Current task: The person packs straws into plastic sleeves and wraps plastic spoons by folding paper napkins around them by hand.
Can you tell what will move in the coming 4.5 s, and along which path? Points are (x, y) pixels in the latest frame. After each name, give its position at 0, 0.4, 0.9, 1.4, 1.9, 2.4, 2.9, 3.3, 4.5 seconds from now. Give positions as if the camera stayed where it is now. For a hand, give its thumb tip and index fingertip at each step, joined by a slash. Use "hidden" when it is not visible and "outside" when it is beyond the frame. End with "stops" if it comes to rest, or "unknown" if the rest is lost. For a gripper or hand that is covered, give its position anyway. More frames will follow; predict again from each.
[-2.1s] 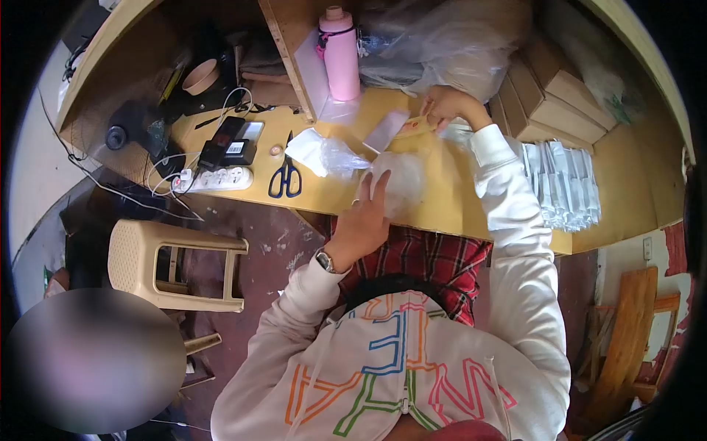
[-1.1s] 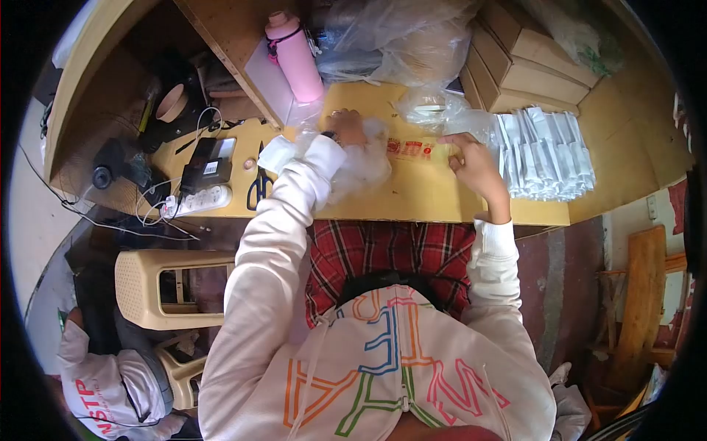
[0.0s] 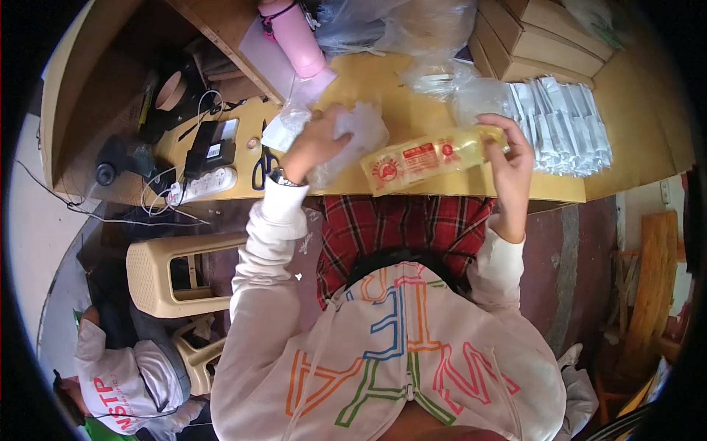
yellow plastic wrapper with red print: (431, 158) (354, 146) hidden hidden hidden hidden hidden hidden hidden
empty translucent plastic bag: (353, 135) (353, 141) (342, 147) (356, 140) (349, 152) (360, 172) (359, 173) (363, 172) (242, 145)
small crumpled clear plastic wrapper: (288, 142) (288, 142) (288, 142) (295, 156) (303, 170) (303, 170) (303, 170) (303, 170) (269, 197)
left hand: (348, 134)/(342, 116) (351, 162)/(348, 133) (327, 163)/(323, 142) (353, 163)/(354, 149) (352, 156)/(342, 145) (366, 178)/(360, 163) (366, 172)/(356, 155) (363, 172)/(358, 160) (268, 141)/(263, 128)
right hand: (488, 139)/(482, 116) (353, 152)/(353, 132) (353, 182)/(353, 155) (368, 164)/(371, 142) (361, 197)/(365, 165) (382, 173)/(391, 152) (390, 181)/(384, 159) (387, 166)/(385, 141) (345, 136)/(345, 113)

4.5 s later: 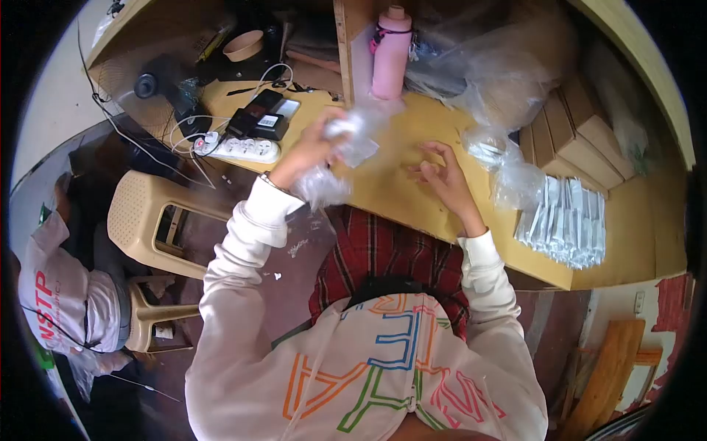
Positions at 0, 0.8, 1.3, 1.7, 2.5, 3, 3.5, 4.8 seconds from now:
empty translucent plastic bag: (353, 129) (317, 96) (293, 80) (287, 84) (301, 87) (302, 87) (300, 86) (316, 89)
left hand: (351, 137)/(349, 124) (317, 89)/(319, 89) (310, 86)/(301, 84) (299, 84)/(303, 82) (309, 92)/(300, 95) (301, 93)/(310, 98) (319, 85)/(314, 82) (465, 161)/(470, 143)
right hand: (421, 166)/(424, 147) (445, 171)/(442, 161) (447, 184)/(444, 178) (447, 197)/(442, 193) (322, 115)/(316, 104) (315, 78)/(324, 63) (308, 99)/(306, 80) (474, 164)/(473, 151)

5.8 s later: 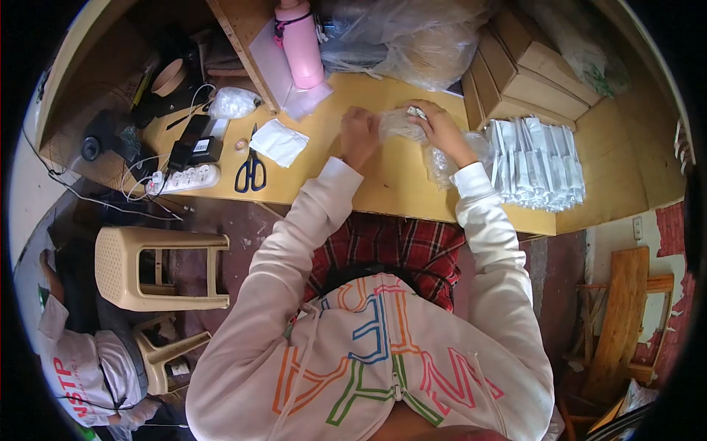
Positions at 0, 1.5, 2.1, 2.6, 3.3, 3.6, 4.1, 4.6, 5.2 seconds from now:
clear bag of white plastic spoons: (407, 122) (415, 140) (408, 134) stops
left hand: (376, 118)/(372, 114) (400, 156)/(403, 127) (404, 153)/(407, 138) (395, 158)/(389, 138) (399, 167)/(395, 144) (397, 171)/(405, 152) (396, 170)/(401, 154) (394, 171)/(394, 141) (388, 160)/(390, 143)
right hand: (413, 117)/(410, 106) (423, 170)/(434, 149) (420, 158)/(422, 146) (426, 149)/(426, 148) (416, 156)/(420, 150) (416, 157)/(418, 150) (418, 158)/(419, 151) (423, 161)/(421, 150) (419, 155)/(425, 154)

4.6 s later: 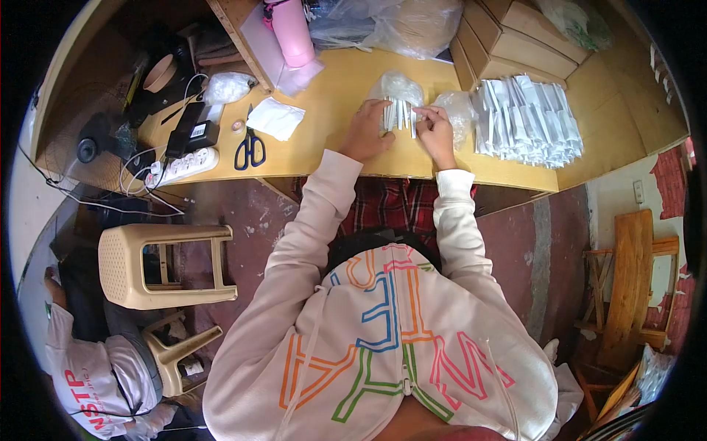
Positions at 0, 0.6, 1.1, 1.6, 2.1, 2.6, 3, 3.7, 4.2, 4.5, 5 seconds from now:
clear bag of white plastic spoons: (397, 98) (398, 98) (396, 99) (395, 98) (393, 98) (393, 96) (393, 93) (390, 89) (425, 76) stops
left hand: (392, 133)/(389, 104) (384, 123)/(385, 106) (388, 126)/(387, 112) (393, 126)/(383, 111) (390, 125)/(382, 109) (381, 127)/(376, 100) (379, 121)/(378, 101) (366, 116)/(358, 98) (362, 116)/(353, 99) (363, 115)/(356, 100) (364, 113)/(358, 102)
right hand: (420, 122)/(416, 111) (415, 117)/(421, 116) (417, 118)/(420, 115) (405, 127)/(413, 117) (406, 133)/(408, 114) (413, 123)/(413, 111) (408, 124)/(409, 115) (377, 110)/(377, 100) (433, 79)/(437, 75) (434, 73)/(437, 71) (447, 59)/(447, 58)

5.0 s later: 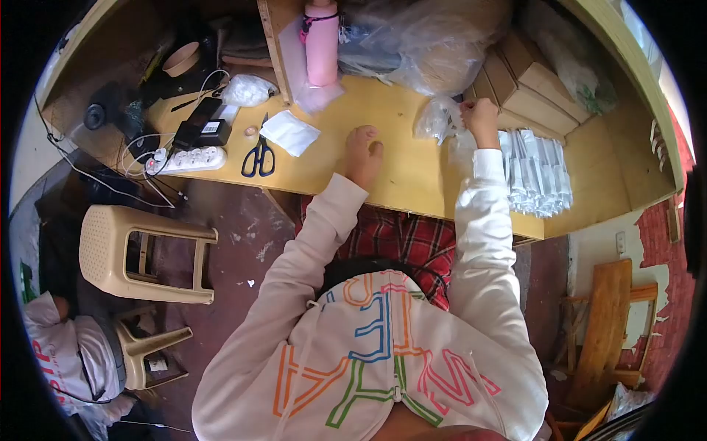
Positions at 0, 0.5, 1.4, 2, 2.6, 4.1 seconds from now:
left hand: (378, 144)/(374, 133) (378, 143)/(376, 135) (383, 156)/(385, 145) (383, 156)/(381, 145) (207, 120)/(192, 104) (286, 148)/(278, 131)
right hand: (462, 105)/(463, 105) (437, 132)/(440, 118) (434, 129)/(442, 117) (436, 117)/(437, 114) (432, 120)/(434, 114) (432, 124)/(443, 116)

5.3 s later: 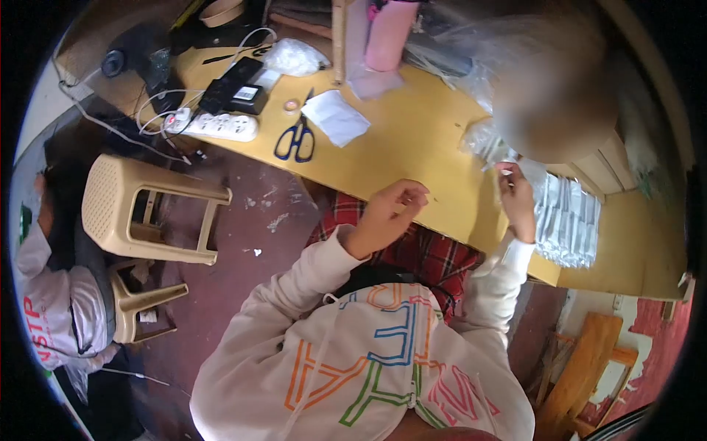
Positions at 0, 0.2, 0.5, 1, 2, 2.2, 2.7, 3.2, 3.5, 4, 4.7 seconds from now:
white plastic spoon: (507, 165) (433, 187) (393, 184) (398, 184) (497, 155) hidden hidden hidden hidden hidden hidden
white paper napkin: hidden hidden hidden hidden (339, 114) (341, 113) (361, 87) (422, 181) (413, 179) (406, 173) (409, 165)
left hand: (420, 203)/(423, 194) (423, 181)/(438, 187) (395, 176)/(410, 183) (400, 182)/(416, 181) (353, 140)/(353, 123) (352, 136)/(352, 129) (368, 107)/(364, 103) (396, 152)/(407, 148) (392, 169)/(391, 154) (423, 201)/(426, 178) (421, 183)/(416, 151)
right hand: (503, 177)/(502, 167) (445, 205)/(448, 191) (475, 174)/(470, 173) (407, 223)/(404, 225) (487, 155)/(500, 151) (466, 173)/(473, 161) (451, 185)/(454, 174) (446, 186)/(471, 162) (440, 167)/(439, 159) (494, 167)/(499, 166) (489, 158)/(488, 170)

